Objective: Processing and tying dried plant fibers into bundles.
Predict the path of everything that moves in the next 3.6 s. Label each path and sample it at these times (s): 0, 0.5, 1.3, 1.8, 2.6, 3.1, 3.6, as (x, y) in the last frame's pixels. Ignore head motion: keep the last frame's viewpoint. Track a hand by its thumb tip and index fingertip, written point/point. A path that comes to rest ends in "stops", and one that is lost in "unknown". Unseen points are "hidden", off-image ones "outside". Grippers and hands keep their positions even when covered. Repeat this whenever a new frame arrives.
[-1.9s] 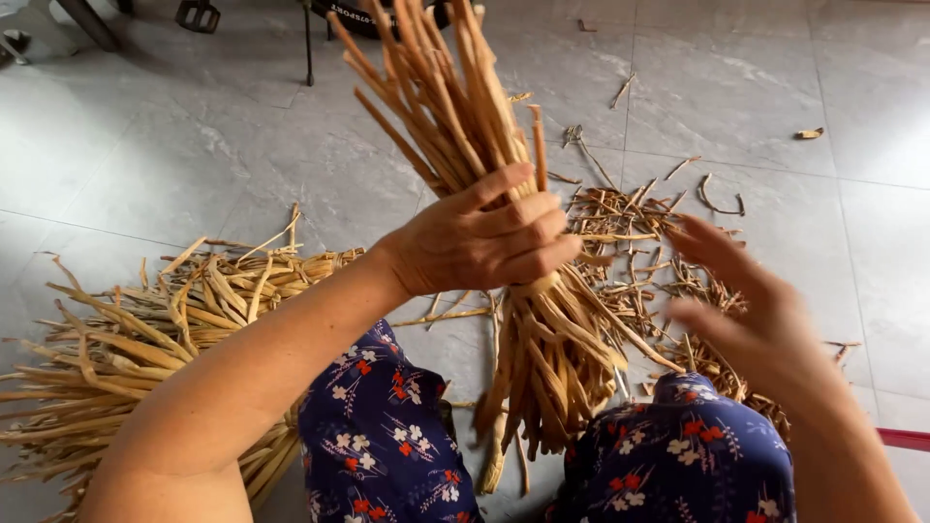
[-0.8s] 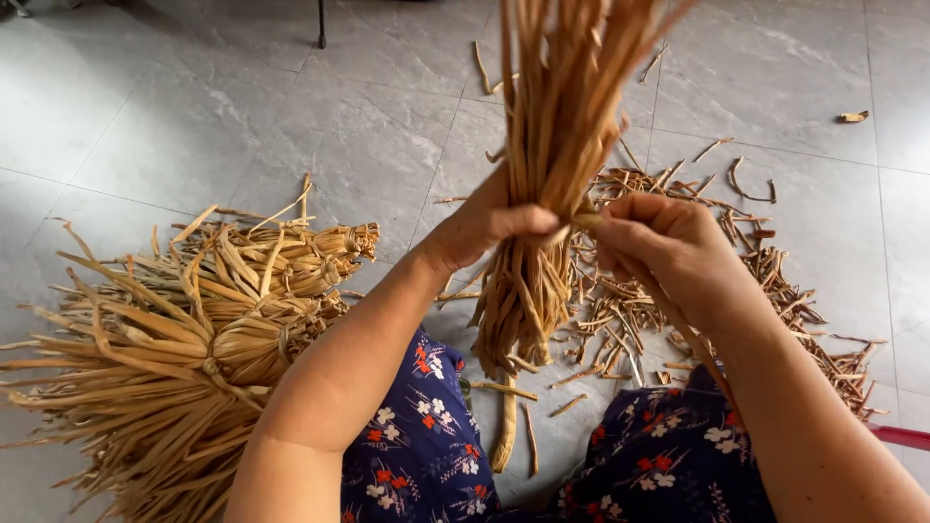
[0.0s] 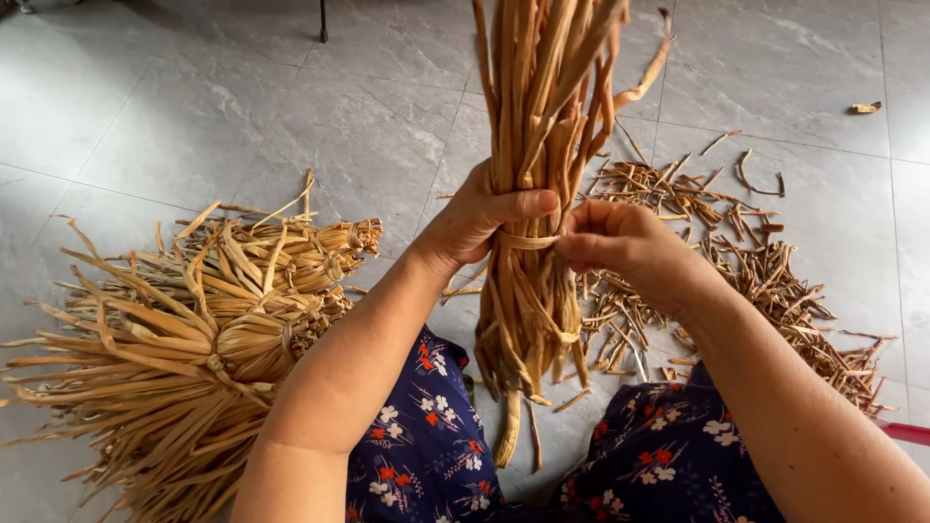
bundle of long dried stalks: (530, 189) (514, 172) (497, 164) (497, 163) (444, 144) (491, 154) (666, 197)
thin dried binding strand: (549, 241) (555, 216) (546, 191) (545, 221) (579, 209) (619, 212) hidden
left hand: (552, 198)/(561, 173) (555, 188)/(556, 165) (522, 166)/(521, 150) (518, 170)/(519, 149) (470, 122)/(454, 103) (508, 114)/(492, 142) (700, 197)/(678, 184)
right hand: (567, 228)/(560, 238) (575, 228)/(571, 234) (589, 196)/(589, 170) (600, 227)/(605, 231) (719, 234)/(716, 238) (776, 323)/(780, 319) (633, 269)/(638, 206)

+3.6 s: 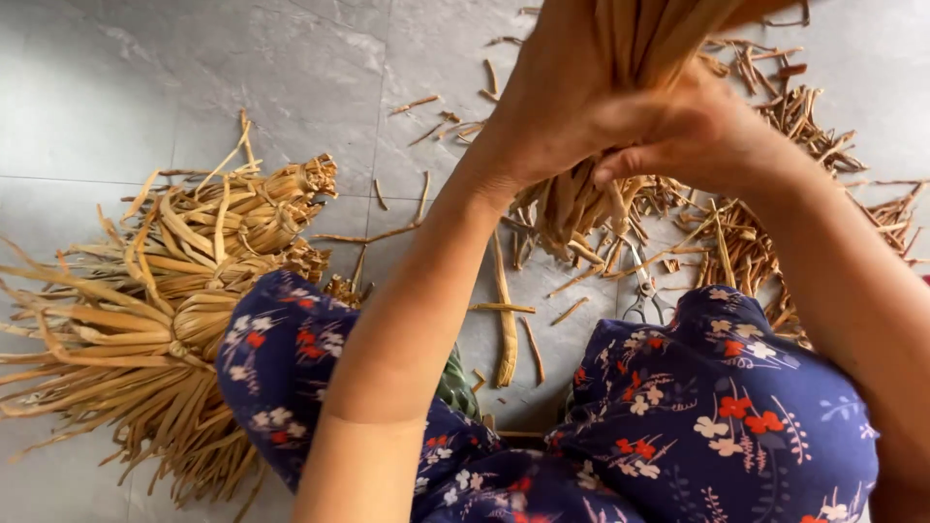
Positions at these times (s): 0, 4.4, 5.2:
bundle of long dried stalks: (632, 73) (443, 169) (431, 235)
left hand: (677, 71)/(645, 50) (358, 148)/(356, 126) (317, 247)/(340, 269)

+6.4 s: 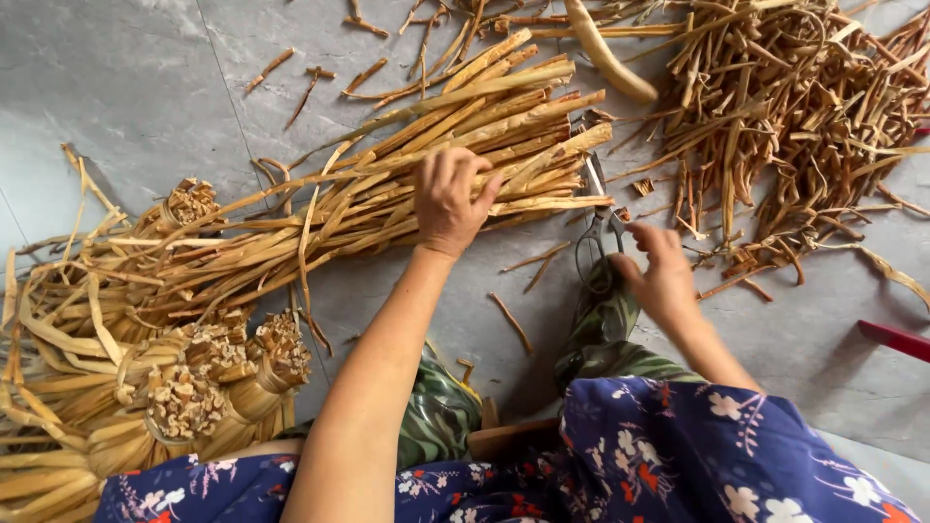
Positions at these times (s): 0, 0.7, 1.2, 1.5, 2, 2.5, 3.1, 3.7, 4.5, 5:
dark-handled scissors: (604, 221) (660, 280) (640, 279) (656, 278) (634, 282) (629, 276) (652, 270) (619, 282) (614, 288) (619, 291)
left hand: (498, 173)/(481, 161) (538, 197)/(534, 187) (568, 231)/(566, 218) (563, 254)/(556, 251) (529, 205)/(519, 201) (548, 231)/(541, 227) (512, 189)/(510, 185) (506, 298)/(523, 255) (512, 239)/(512, 223) (525, 244)/(517, 241)
right hand: (621, 250)/(632, 221) (637, 302)/(650, 257) (620, 290)/(629, 258) (634, 286)/(644, 261) (612, 290)/(619, 261) (606, 288)/(614, 257) (631, 273)/(640, 251) (606, 282)/(617, 266) (600, 298)/(610, 274) (603, 297)/(607, 269)

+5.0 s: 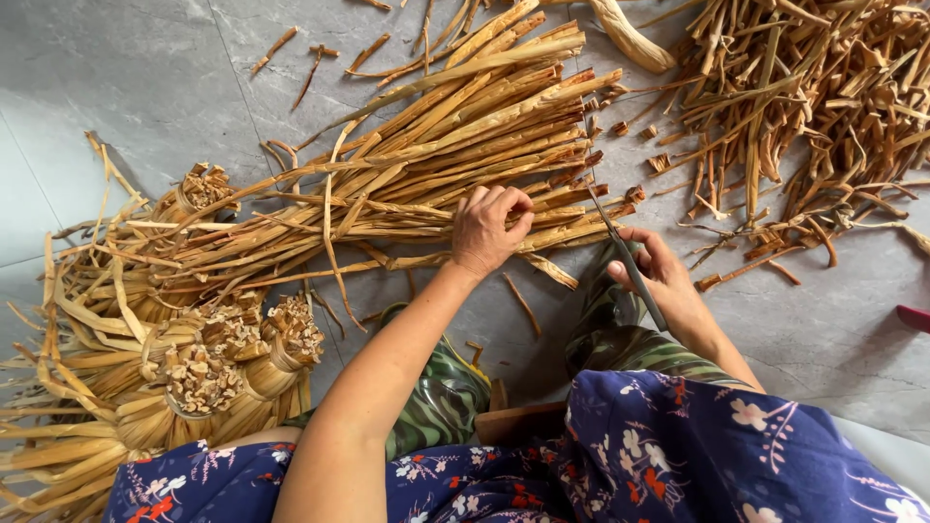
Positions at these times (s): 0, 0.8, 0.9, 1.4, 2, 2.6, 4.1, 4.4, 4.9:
dark-handled scissors: (625, 259) (655, 249) (648, 265) (607, 258) (623, 247) (639, 243) (608, 243) (629, 243) (650, 241)
left hand: (530, 213)/(522, 210) (525, 199)/(516, 201) (523, 197)/(515, 199) (538, 207)/(528, 207) (543, 219)/(531, 213) (518, 172)/(511, 170) (526, 192)/(519, 194) (529, 188)/(520, 177) (520, 176)/(511, 163)
right hand: (611, 267)/(617, 238) (639, 256)/(646, 238) (633, 269)/(640, 243) (593, 270)/(600, 243) (617, 248)/(622, 229) (628, 252)/(631, 224) (590, 254)/(598, 227) (609, 252)/(615, 233) (638, 242)/(640, 224)

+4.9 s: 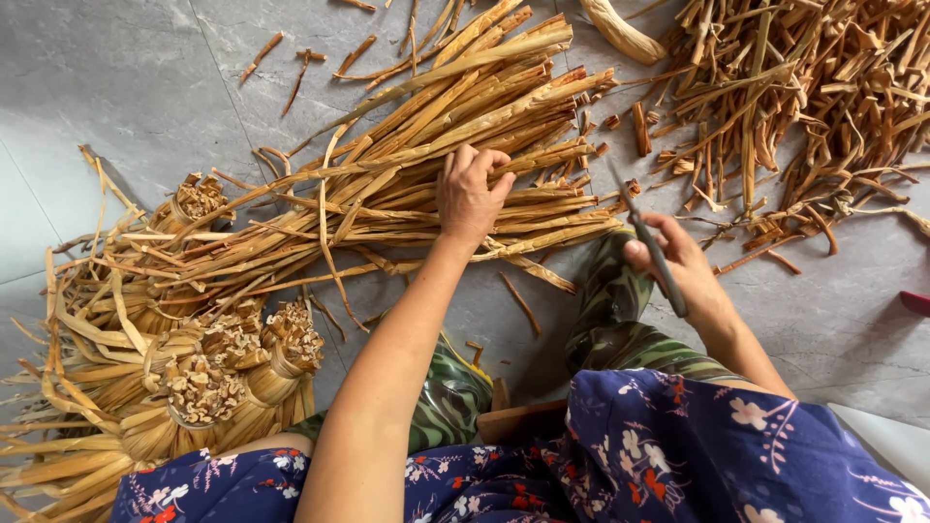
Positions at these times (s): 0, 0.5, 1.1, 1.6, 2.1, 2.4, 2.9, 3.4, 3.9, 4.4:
dark-handled scissors: (647, 240) (622, 233) (634, 212) (611, 222) (614, 217) (614, 219) (598, 217) (587, 226) (606, 228) (607, 230)
left hand: (514, 178)/(504, 166) (528, 195)/(520, 186) (499, 142)/(488, 114) (487, 146)/(479, 149) (514, 183)/(509, 182) (502, 170)/(498, 152) (500, 185)/(504, 172) (483, 158)/(479, 150) (485, 168)/(484, 160) (503, 183)/(501, 175)
right hand: (634, 241)/(636, 222) (604, 241)/(610, 218) (612, 214)/(621, 196) (599, 229)/(604, 198) (602, 232)/(605, 207) (610, 221)/(614, 198) (591, 230)/(601, 194) (575, 247)/(589, 205) (592, 252)/(603, 214) (590, 236)/(598, 211)

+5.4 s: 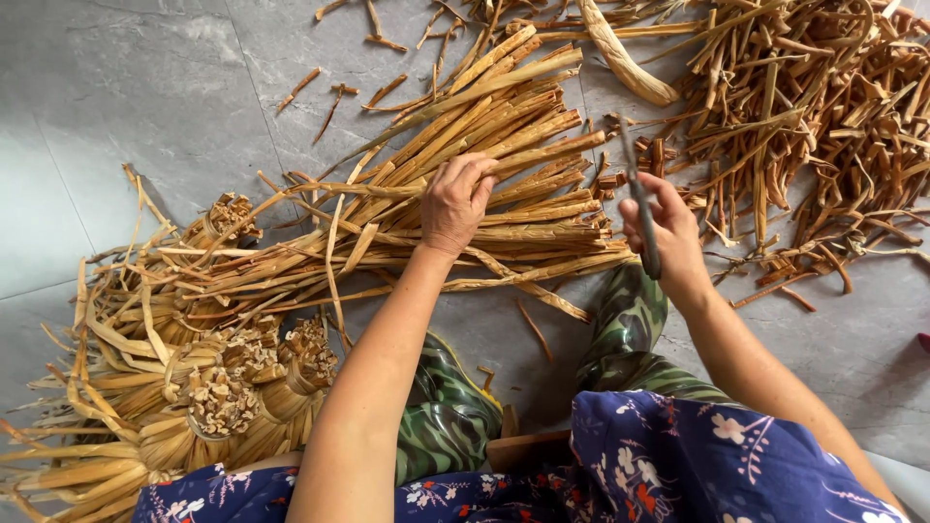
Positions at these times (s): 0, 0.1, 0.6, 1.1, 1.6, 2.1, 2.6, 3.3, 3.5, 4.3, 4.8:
dark-handled scissors: (639, 203) (651, 205) (630, 224) (656, 237) (621, 244) (596, 242) (609, 242) (589, 234) (633, 222) (603, 232) (615, 227)
left hand: (495, 176)/(493, 163) (495, 175)/(492, 165) (521, 199)/(519, 187) (526, 200)/(517, 186) (494, 221)/(483, 222) (491, 164)/(484, 159) (505, 207)/(499, 203) (496, 154)/(486, 140) (493, 157)/(481, 138) (510, 201)/(509, 188) (503, 181)/(493, 168)
right hand: (623, 209)/(631, 182) (629, 220)/(638, 193) (616, 243)/(626, 209) (640, 244)/(651, 221) (603, 250)/(617, 220) (584, 263)/(601, 234) (593, 250)/(599, 222) (577, 252)/(596, 224) (610, 230)/(617, 212) (587, 242)/(593, 213) (599, 224)/(606, 206)

